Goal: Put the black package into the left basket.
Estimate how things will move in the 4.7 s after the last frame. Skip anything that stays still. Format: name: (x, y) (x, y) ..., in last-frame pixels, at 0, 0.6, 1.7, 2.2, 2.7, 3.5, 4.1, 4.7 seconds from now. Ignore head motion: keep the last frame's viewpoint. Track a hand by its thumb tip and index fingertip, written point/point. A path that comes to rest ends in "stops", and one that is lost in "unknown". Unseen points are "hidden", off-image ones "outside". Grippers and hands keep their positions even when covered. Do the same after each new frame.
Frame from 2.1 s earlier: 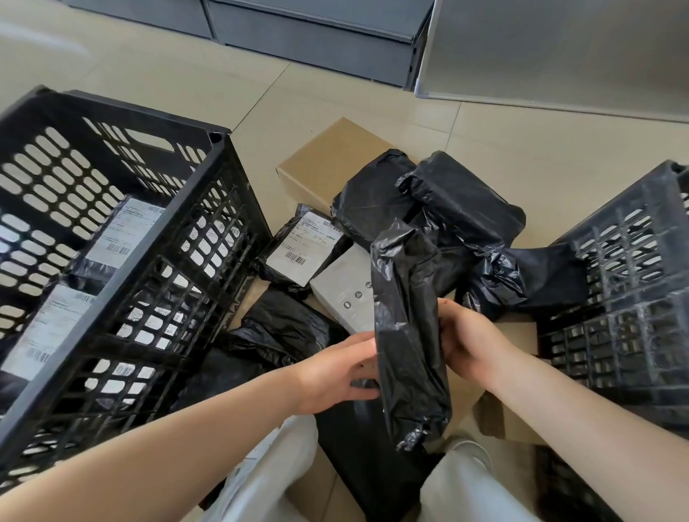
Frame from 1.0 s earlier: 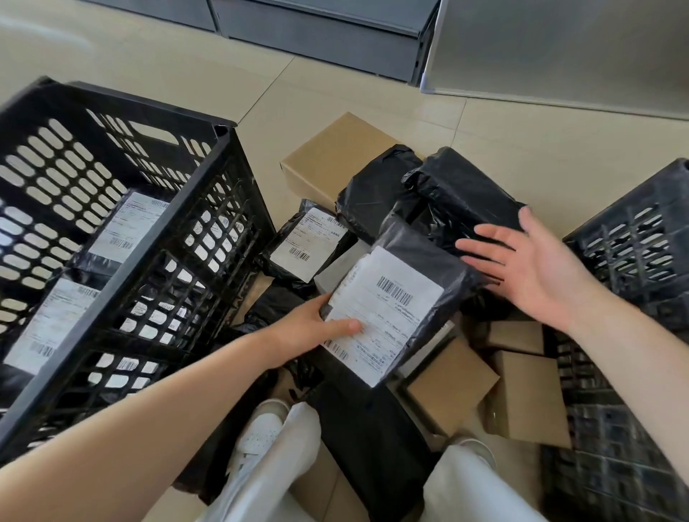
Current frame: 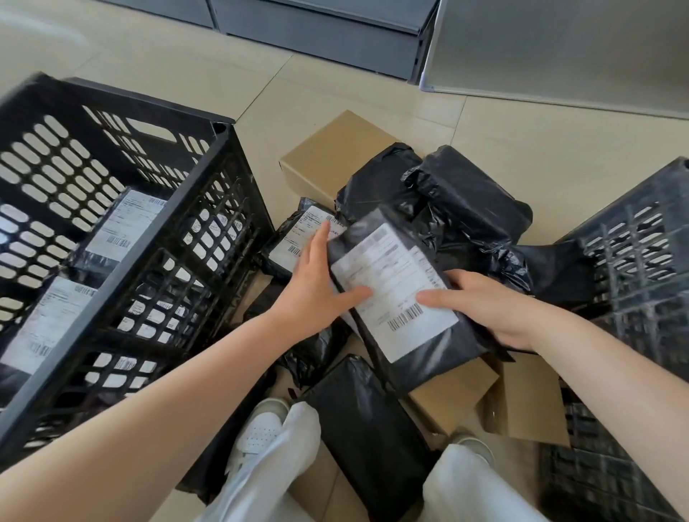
black plastic package with white label: (407, 301) (404, 269) (143, 87) (66, 202) (141, 237) (163, 231) (169, 217) (166, 215)
left hand: (371, 289)/(326, 218) (361, 285)/(359, 271) (91, 138)/(106, 139) (7, 229)/(15, 232) (109, 250)/(119, 251) (142, 246)/(116, 222) (186, 262)/(165, 222) (161, 176)/(163, 163)
right hand: (410, 302)/(415, 288) (410, 278)/(400, 268) (265, 239)/(271, 227) (168, 265)/(137, 209) (177, 273)/(140, 206) (185, 272)/(141, 202) (173, 276)/(137, 205) (255, 245)/(227, 191)

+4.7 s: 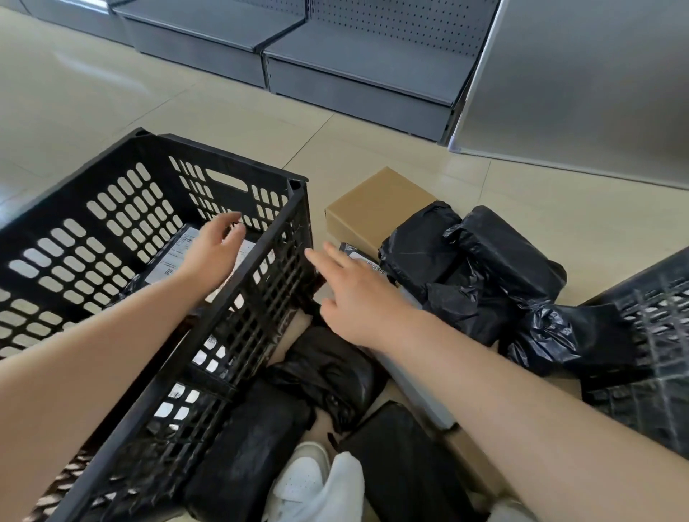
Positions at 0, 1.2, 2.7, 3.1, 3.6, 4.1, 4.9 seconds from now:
black package with large overhanging label: (508, 254) (511, 250) (512, 285) (465, 304) (428, 296) (362, 199) (163, 236)
left hand: (245, 225)/(243, 212) (389, 321)/(397, 310) (440, 352)/(446, 338) (449, 329)/(447, 322) (421, 302)/(415, 297) (345, 197)/(333, 205) (129, 236)/(129, 237)
right hand: (330, 293)/(307, 243) (518, 293)/(532, 278) (554, 308)/(544, 307) (514, 321)/(492, 314) (478, 307)/(461, 309) (421, 232)/(402, 234) (241, 317)/(224, 259)

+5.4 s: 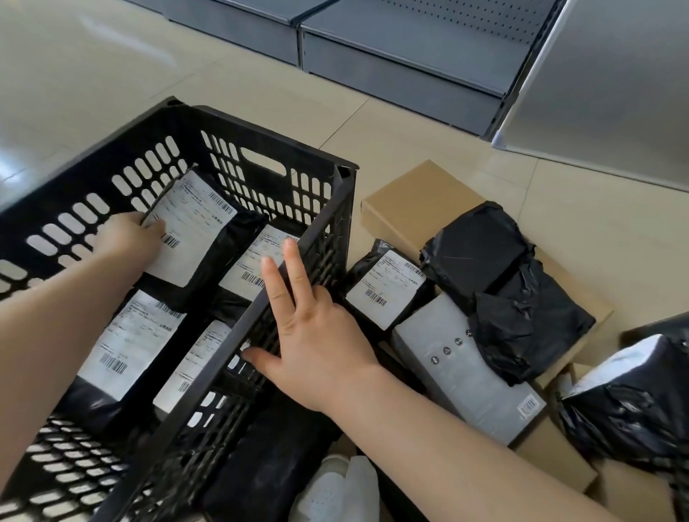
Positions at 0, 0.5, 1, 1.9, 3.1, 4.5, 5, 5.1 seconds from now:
black package with large overhanging label: (194, 235) (199, 243) (213, 233) (208, 236) stops
crumpled black package with white label: (530, 324) (530, 324) (530, 324) (530, 324) (521, 314) (553, 305) (512, 312) (506, 313)
left hand: (160, 221)/(159, 234) (177, 264)/(125, 245) (204, 274)/(161, 246) (305, 198)/(301, 163) (438, 369)/(425, 328) (462, 354)/(451, 328) (492, 367)/(490, 360) (486, 363)/(489, 353)
right hand: (242, 345)/(271, 251) (249, 341)/(275, 252) (252, 342)/(277, 251) (357, 337)/(345, 270) (543, 361)/(535, 359) (657, 296)/(636, 292) unknown

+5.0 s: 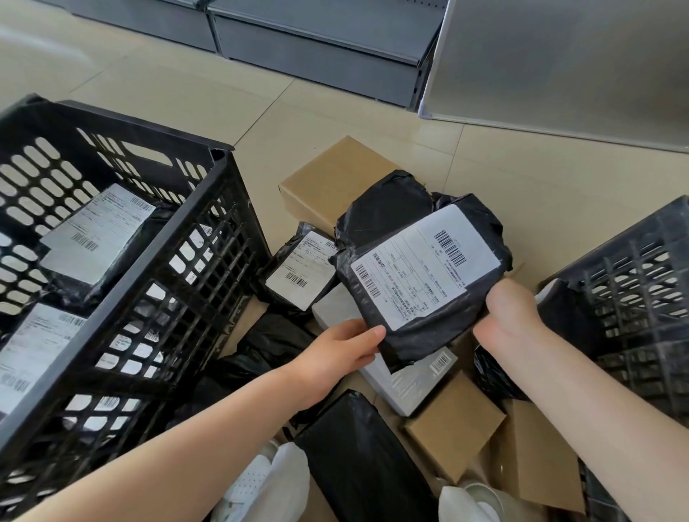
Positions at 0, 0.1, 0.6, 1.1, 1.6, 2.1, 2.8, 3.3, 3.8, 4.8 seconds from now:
crumpled black package with white label: (423, 276) (417, 277) (402, 290) (374, 320) (381, 286) (336, 237) (42, 230) (59, 341) (69, 385) (86, 377)
left hand: (382, 330)/(387, 323) (377, 327)/(385, 317) (354, 302)/(357, 284) (328, 276)/(328, 270) (358, 295)/(342, 263) (300, 248)/(294, 230) outside (10, 348)/(22, 324) (37, 403)/(42, 395) (74, 390)/(67, 369)

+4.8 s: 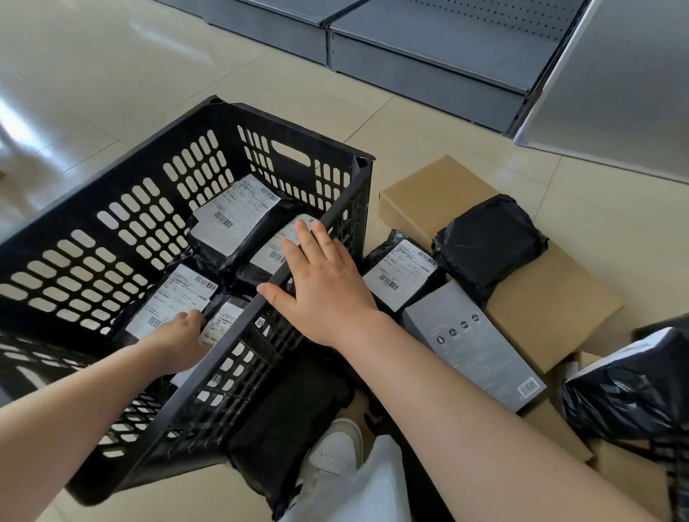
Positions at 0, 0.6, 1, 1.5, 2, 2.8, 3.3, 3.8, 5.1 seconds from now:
flat black package with barcode label: (489, 244) (489, 244) (489, 244) (489, 244) (489, 244) (487, 252) (483, 250) (478, 264) (529, 261)
left hand: (209, 340)/(202, 322) (307, 230)/(306, 184) (414, 280)/(439, 259) (436, 280)/(469, 260) (450, 293)/(469, 271) (441, 255)/(464, 250) (473, 307)/(458, 255) (460, 303)/(450, 255) (470, 292)/(452, 279)
right hand: (264, 279)/(287, 232) (431, 257)/(444, 220) (513, 308)/(513, 285) (508, 337)/(510, 312) (518, 342)/(523, 316) (530, 330)/(531, 299) (524, 330)/(525, 299) (525, 332)/(531, 293) (537, 285)/(536, 270)

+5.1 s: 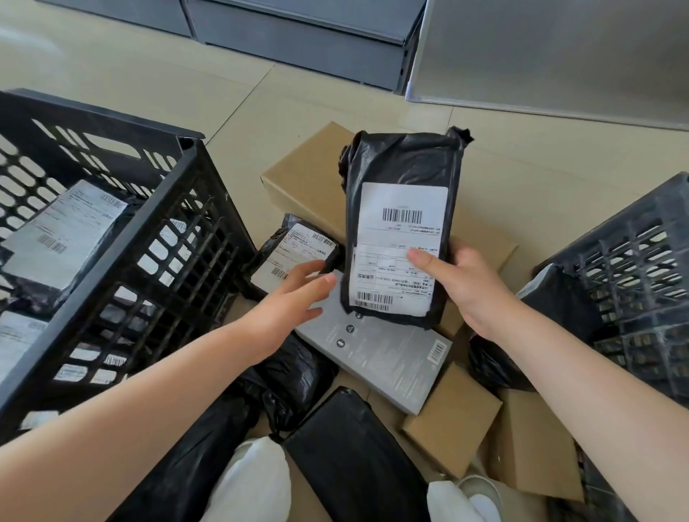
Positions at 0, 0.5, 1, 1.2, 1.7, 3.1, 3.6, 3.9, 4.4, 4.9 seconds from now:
flat black package with barcode label: (401, 226) (387, 356) (367, 345) (328, 306) (103, 245) outside outside outside outside hidden
left hand: (337, 276)/(329, 262) (350, 324)/(358, 262) (343, 328)/(346, 323) (303, 290)/(311, 289) (29, 245)/(73, 238) outside (9, 402)/outside (17, 400)/outside (14, 325)/outside (160, 172)/(137, 120)
right hand: (408, 252)/(409, 235) (391, 344)/(389, 326) (395, 290)/(396, 258) (422, 229)/(423, 210) (290, 222)/(297, 175) (55, 362)/(63, 285) (52, 367)/(65, 285) (53, 369)/(65, 284) (79, 339)/(68, 268) (337, 218)/(337, 154)

